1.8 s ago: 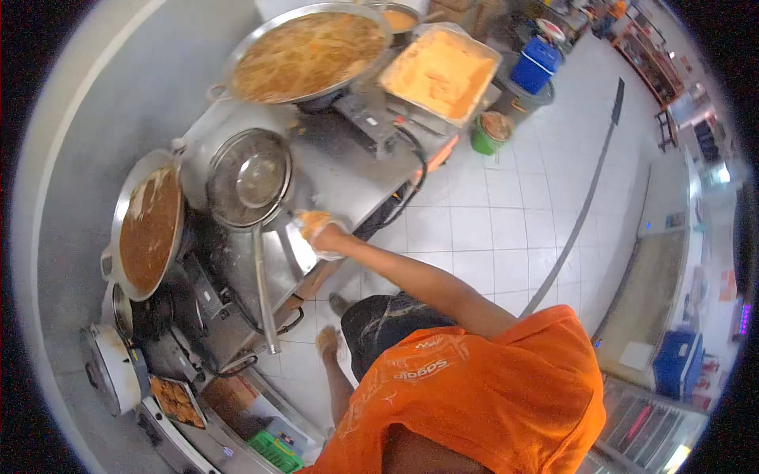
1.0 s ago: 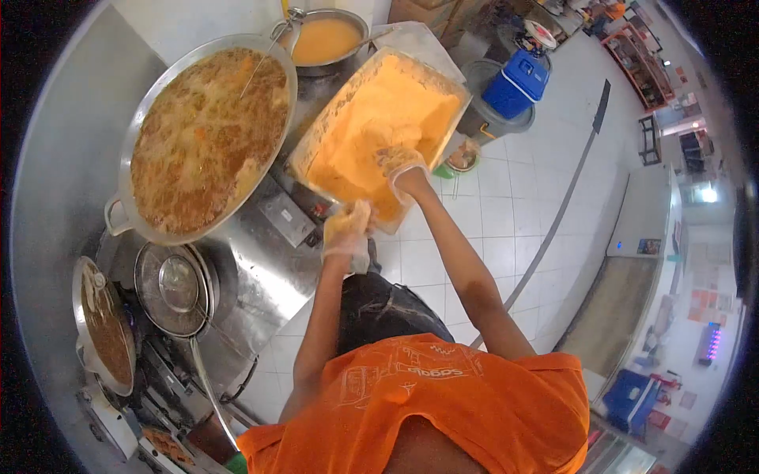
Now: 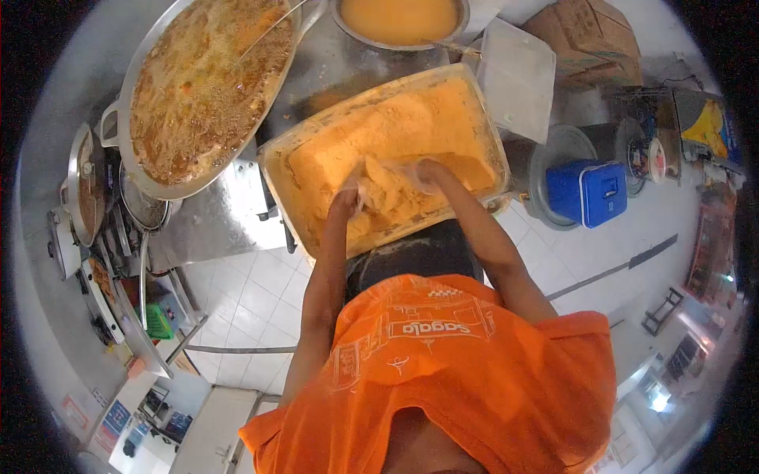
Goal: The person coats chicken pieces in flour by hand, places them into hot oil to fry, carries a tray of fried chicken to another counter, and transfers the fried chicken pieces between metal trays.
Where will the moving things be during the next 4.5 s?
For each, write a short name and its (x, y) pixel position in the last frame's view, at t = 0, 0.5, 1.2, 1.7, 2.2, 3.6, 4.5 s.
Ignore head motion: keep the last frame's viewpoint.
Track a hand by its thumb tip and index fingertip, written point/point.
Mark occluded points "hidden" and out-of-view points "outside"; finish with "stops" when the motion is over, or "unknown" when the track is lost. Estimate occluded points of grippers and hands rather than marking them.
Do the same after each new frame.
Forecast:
left hand: (355, 171)/(358, 167) (353, 174)/(354, 169) (358, 197)/(367, 196) (351, 193)/(357, 186) (362, 168)/(358, 150) (366, 182)/(370, 171) (351, 192)/(352, 184)
right hand: (397, 167)/(399, 168) (367, 186)/(365, 167) (416, 179)/(420, 182) (407, 180)/(407, 173) (400, 161)/(398, 144) (399, 185)/(399, 177) (413, 169)/(414, 158)

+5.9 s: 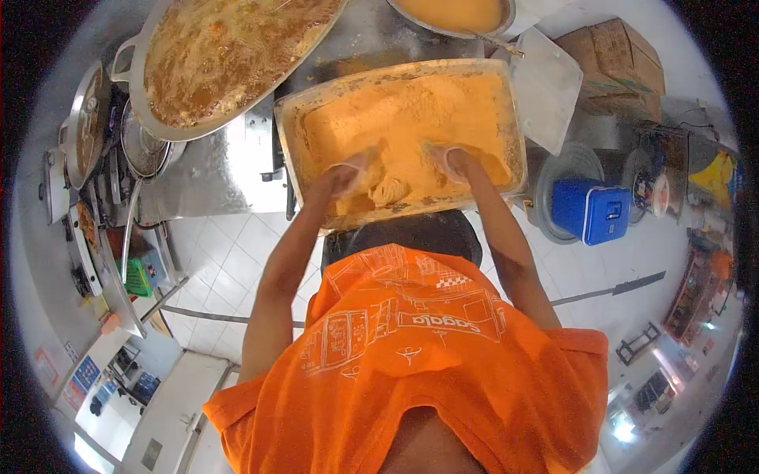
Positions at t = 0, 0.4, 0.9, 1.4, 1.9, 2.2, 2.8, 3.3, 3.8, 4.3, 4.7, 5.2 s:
flour-coated chicken piece: hidden hidden hidden hidden hidden hidden hidden hidden hidden (309, 166) (292, 180) (322, 248)
flour-coated chicken piece: hidden hidden hidden hidden hidden hidden hidden hidden hidden (403, 161) (401, 173) (416, 239)
left hand: (364, 166)/(371, 164) (354, 155)/(363, 157) (373, 121)/(367, 113) (363, 160)/(363, 150) (354, 170)/(360, 164) (351, 168)/(355, 162) (344, 142)/(353, 136) (347, 178)/(350, 178) (346, 166)/(348, 163) (325, 166)/(321, 152) (293, 188)/(293, 179) (328, 254)/(331, 245)
right hand: (418, 156)/(423, 154) (435, 159)/(432, 151) (416, 128)/(417, 123) (409, 156)/(407, 151) (399, 156)/(400, 150) (415, 155)/(414, 147) (399, 140)/(407, 131) (404, 166)/(402, 151) (420, 166)/(422, 152) (397, 174)/(405, 152) (386, 180)/(401, 156) (391, 247)/(395, 225)

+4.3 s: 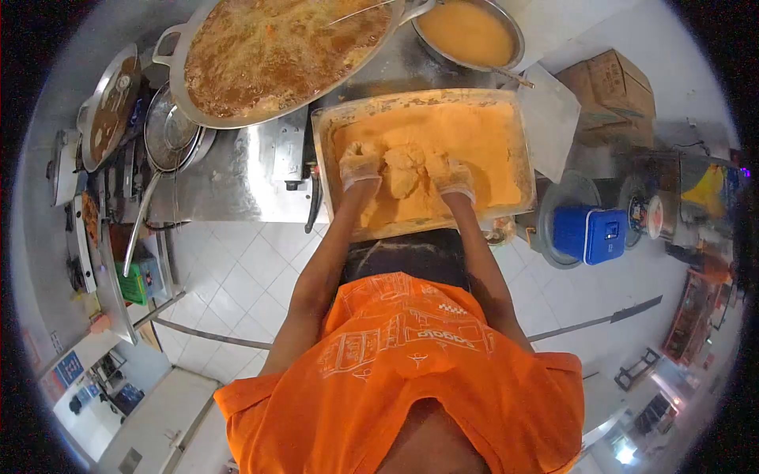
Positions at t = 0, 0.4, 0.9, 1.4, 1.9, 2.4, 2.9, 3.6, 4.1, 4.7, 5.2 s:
flour-coated chicken piece: (362, 159) (356, 161) (374, 231) (149, 226) (47, 167) hidden hidden hidden hidden hidden hidden
flour-coated chicken piece: (440, 166) (448, 168) (459, 227) (343, 238) (46, 199) (50, 171) hidden hidden hidden hidden hidden
flour-coated chicken piece: hidden hidden hidden hidden hidden hidden hidden hidden hidden (362, 212) (354, 190)
flour-coated chicken piece: hidden hidden hidden hidden hidden hidden hidden hidden hidden (395, 171) (415, 169)
left hand: (378, 160)/(374, 147) (356, 169)/(358, 160) (381, 235)/(382, 228) (154, 242)/(157, 230) (50, 167)/(50, 164) (42, 174)/(42, 171) unknown
right hand: (434, 177)/(442, 159) (435, 173)/(447, 154) (435, 236)/(439, 215) (319, 231)/(327, 203) (46, 199)/(41, 188) (50, 174)/(51, 170) unknown

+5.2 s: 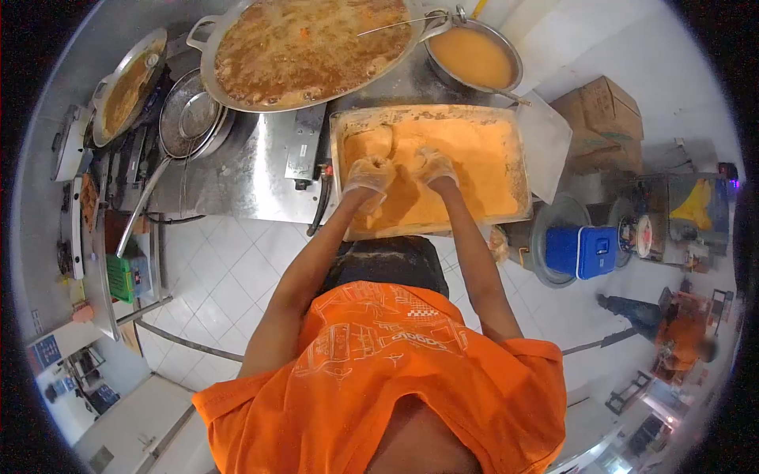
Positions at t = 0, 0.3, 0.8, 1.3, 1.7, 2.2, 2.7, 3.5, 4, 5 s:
flour-coated chicken piece: (375, 173) (369, 166) (367, 193) (118, 143) (79, 96) hidden hidden hidden hidden hidden
flour-coated chicken piece: (428, 162) (432, 162) (445, 186) (369, 164) (137, 128) (67, 106) (88, 83) hidden hidden hidden
flour-coated chicken piece: hidden hidden hidden hidden hidden hidden hidden hidden (380, 130) (96, 133)
left hand: (386, 178)/(385, 169) (380, 173)/(380, 165) (378, 196)/(377, 196) (117, 137)/(119, 138) (81, 97)/(81, 93) (72, 98)/(73, 94) (52, 130)/(52, 126) (130, 116)/(139, 108) (204, 183)/(213, 169) (143, 247)/(146, 242)
right hand: (419, 167)/(423, 153) (428, 166)/(432, 153) (431, 196)/(435, 177) (356, 170)/(369, 151) (135, 145)/(137, 133) (68, 108)/(66, 104) (84, 89)/(89, 81) (331, 131)/(350, 127) (365, 127)/(374, 116) (92, 127)/(93, 110)

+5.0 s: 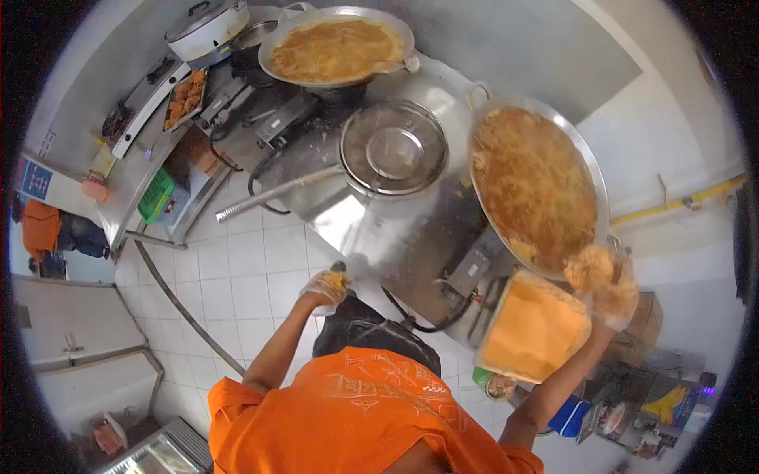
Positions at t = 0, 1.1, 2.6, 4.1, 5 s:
plastic tub of orange flour: (534, 329) (534, 329) (534, 329) (537, 359) (420, 423)
left hand: (345, 290)/(346, 284) (244, 249)/(247, 252) (578, 364)/(575, 359) (536, 412)/(524, 405) outside/(403, 472)
right hand: (597, 263)/(610, 255) (294, 135)/(305, 135) (583, 370)/(596, 364) (595, 419)/(588, 419) (496, 419)/(495, 416)

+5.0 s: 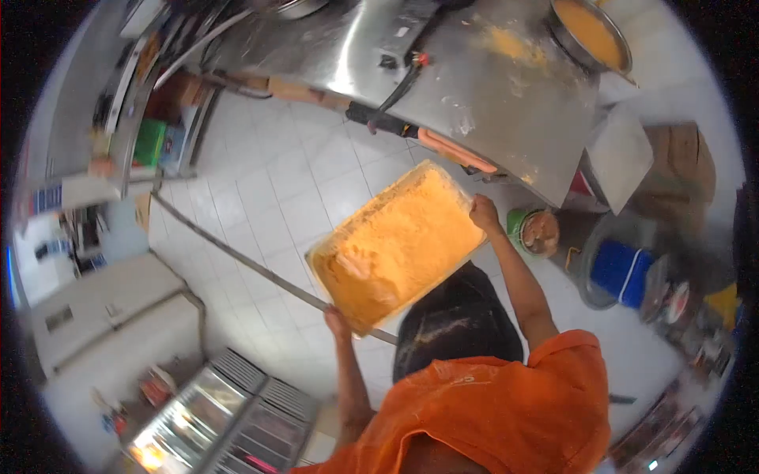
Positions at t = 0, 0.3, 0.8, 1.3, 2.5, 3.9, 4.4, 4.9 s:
plastic tub of orange flour: (397, 246) (419, 195) (434, 170) hidden hidden hidden hidden hidden
metal tray of fried chicken: (146, 56) (146, 56) (146, 56) (146, 56) (146, 56) (119, 67) (102, 69) (107, 63)
left hand: (334, 301)/(339, 299) (398, 212)/(398, 212) (470, 139)/(466, 141) (486, 119)/(485, 119) (180, 246)/(185, 245) (95, 163)/(96, 162) (92, 100)/(95, 99) (101, 82)/(101, 82)
right hand: (474, 203)/(474, 200) (495, 129)/(501, 121) (530, 151)/(534, 142) (547, 199)/(548, 198) (131, 171)/(134, 169) (104, 83)/(106, 83) (98, 84)/(98, 86) (117, 39)/(123, 39)

